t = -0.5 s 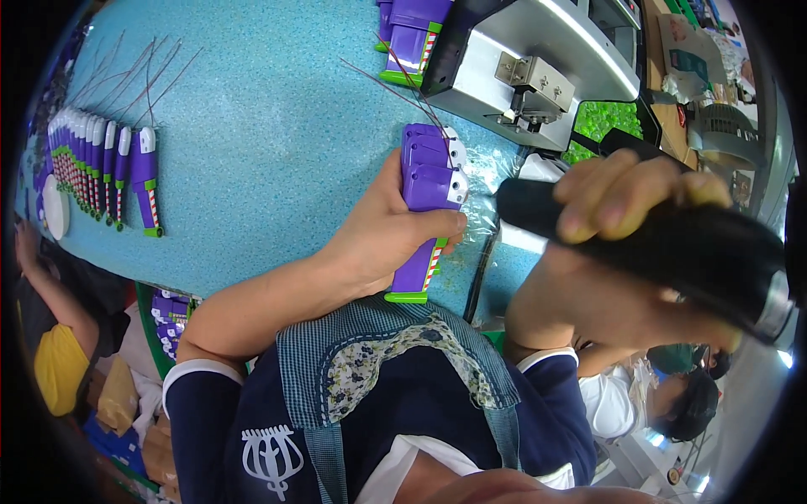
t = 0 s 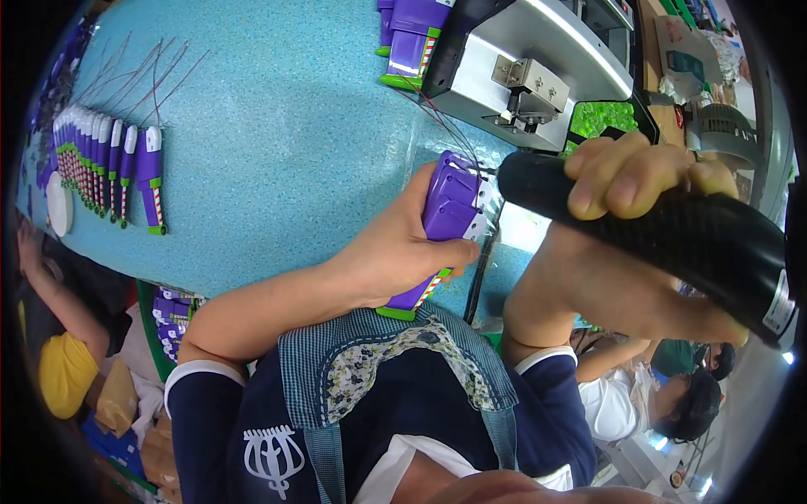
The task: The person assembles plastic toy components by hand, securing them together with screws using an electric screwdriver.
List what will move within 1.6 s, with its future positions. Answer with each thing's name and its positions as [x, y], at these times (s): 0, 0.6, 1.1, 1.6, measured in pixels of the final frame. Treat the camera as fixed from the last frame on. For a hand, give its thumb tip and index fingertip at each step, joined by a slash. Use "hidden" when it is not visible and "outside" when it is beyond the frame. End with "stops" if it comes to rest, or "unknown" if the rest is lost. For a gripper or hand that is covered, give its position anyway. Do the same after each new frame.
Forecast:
black electric screwdriver: [656, 227] [667, 199] [652, 247] [681, 190]
left hand: [479, 253]/[465, 185] [483, 259]/[471, 192] [484, 254]/[470, 191] [492, 240]/[472, 193]
right hand: [728, 359]/[718, 159] [735, 336]/[722, 131] [715, 387]/[717, 181] [752, 328]/[736, 134]

